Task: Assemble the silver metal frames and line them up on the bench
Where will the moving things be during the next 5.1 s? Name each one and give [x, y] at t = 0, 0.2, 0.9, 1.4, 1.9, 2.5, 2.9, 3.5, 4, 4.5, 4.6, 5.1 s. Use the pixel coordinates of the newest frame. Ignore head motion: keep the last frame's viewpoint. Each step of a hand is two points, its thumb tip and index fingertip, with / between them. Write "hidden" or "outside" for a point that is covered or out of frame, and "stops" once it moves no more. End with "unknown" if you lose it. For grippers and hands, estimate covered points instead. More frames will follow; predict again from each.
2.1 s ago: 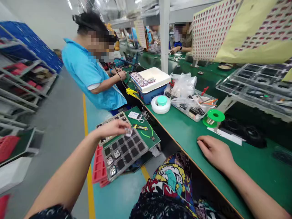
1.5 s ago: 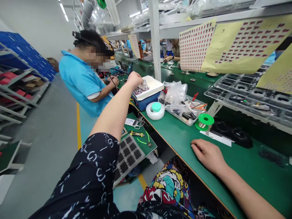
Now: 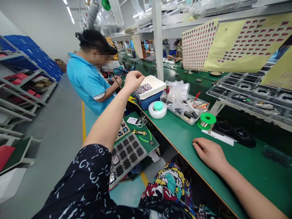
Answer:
silver metal frame: [115, 160] [115, 160] [116, 160] [116, 162] [120, 91] [143, 82] hidden hidden hidden hidden hidden hidden
silver metal frame: [108, 166] [108, 166] [108, 166] [108, 166] [108, 166] [108, 166] [108, 166] [108, 166] [104, 170] [106, 169] [106, 169] [121, 95]
left hand: [143, 79]/[143, 80] [133, 98]/[132, 100] [118, 160]/[114, 163] [115, 159]/[114, 159] [121, 90]/[122, 87] [143, 83]/[146, 81] [142, 84]/[144, 82] [119, 105]/[120, 106] [110, 167]/[109, 167] [108, 169]/[109, 169] [107, 168]/[108, 168] [119, 95]/[121, 92]

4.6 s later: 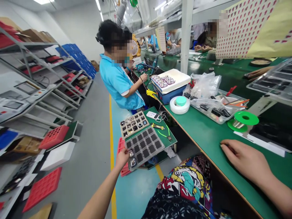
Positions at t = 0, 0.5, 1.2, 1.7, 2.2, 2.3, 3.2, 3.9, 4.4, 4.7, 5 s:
silver metal frame: [130, 153] [150, 87] [167, 72] hidden hidden hidden hidden hidden hidden hidden hidden
silver metal frame: [133, 162] [133, 162] [133, 162] [133, 162] [133, 162] [133, 162] [132, 161] [159, 67] [161, 73] [163, 75] [163, 75]
left hand: [130, 153]/[131, 153] [144, 89]/[146, 86] [162, 73]/[165, 72] [163, 74]/[165, 73] [142, 95]/[142, 97] [140, 113]/[140, 115] [131, 160]/[135, 159] [157, 67]/[160, 65] [162, 73]/[164, 73] [167, 71]/[164, 74] [166, 74]/[164, 75]

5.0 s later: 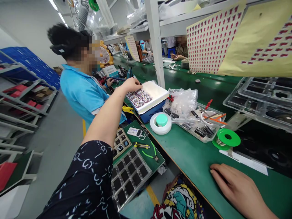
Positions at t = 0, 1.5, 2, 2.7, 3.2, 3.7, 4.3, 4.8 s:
clear plastic tray with black pockets: [128, 177] hidden [128, 176] [120, 175] [197, 194] [214, 205] [206, 202] [204, 204]
silver metal frame: hidden hidden hidden hidden outside outside [143, 180] [143, 177]
right hand: [213, 174]/[211, 169] [212, 171]/[211, 165] [213, 174]/[212, 170] [213, 174]/[211, 169] [239, 175]/[231, 167] outside/[199, 195] [208, 199]/[196, 184] [209, 198]/[196, 185]

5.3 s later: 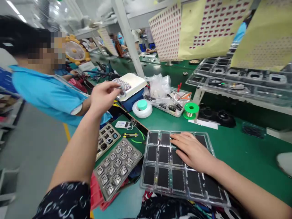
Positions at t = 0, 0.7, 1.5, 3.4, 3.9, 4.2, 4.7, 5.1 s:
clear plastic tray with black pockets: [181, 164] [179, 163] [180, 163] [177, 168] [183, 166] [179, 164] [179, 161] [178, 160]
silver metal frame: [121, 91] [131, 81] [129, 81] hidden hidden hidden hidden hidden
silver metal frame: hidden hidden hidden hidden [124, 147] [118, 86] [130, 80] [131, 81]
left hand: [119, 91]/[120, 86] [133, 81]/[135, 80] [134, 81]/[134, 77] [127, 169]/[131, 167] [124, 149]/[125, 150] [118, 87]/[118, 87] [129, 81]/[127, 79] [132, 80]/[129, 79]

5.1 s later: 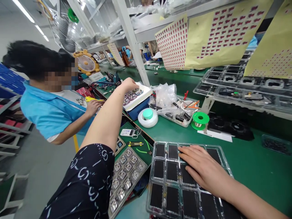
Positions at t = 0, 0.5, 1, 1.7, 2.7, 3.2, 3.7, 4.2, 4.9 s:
clear plastic tray with black pockets: [190, 180] [191, 181] [193, 187] [191, 184] [192, 184] [189, 179] [190, 179] [191, 181] [191, 181]
silver metal frame: hidden hidden hidden [131, 158] [120, 107] [132, 88] [134, 87] [134, 88] hidden
left hand: [138, 90]/[136, 88] [139, 91]/[137, 89] [136, 85]/[134, 85] [134, 160]/[133, 156] [120, 108]/[120, 105] [132, 88]/[131, 86] [135, 90]/[134, 88] [135, 89]/[134, 88] [131, 162]/[131, 160]

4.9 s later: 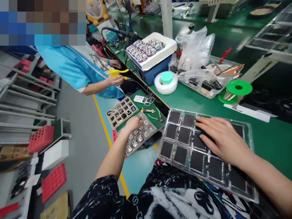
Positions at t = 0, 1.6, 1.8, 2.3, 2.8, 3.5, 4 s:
clear plastic tray with black pockets: [205, 148] [206, 147] [205, 146] [204, 144] [204, 139] [205, 139] [204, 146]
silver metal frame: [141, 117] [140, 114] [136, 109] [141, 76] [147, 40] [148, 37] hidden
left hand: [144, 123]/[143, 122] [138, 117]/[141, 116] [135, 108]/[136, 107] unknown

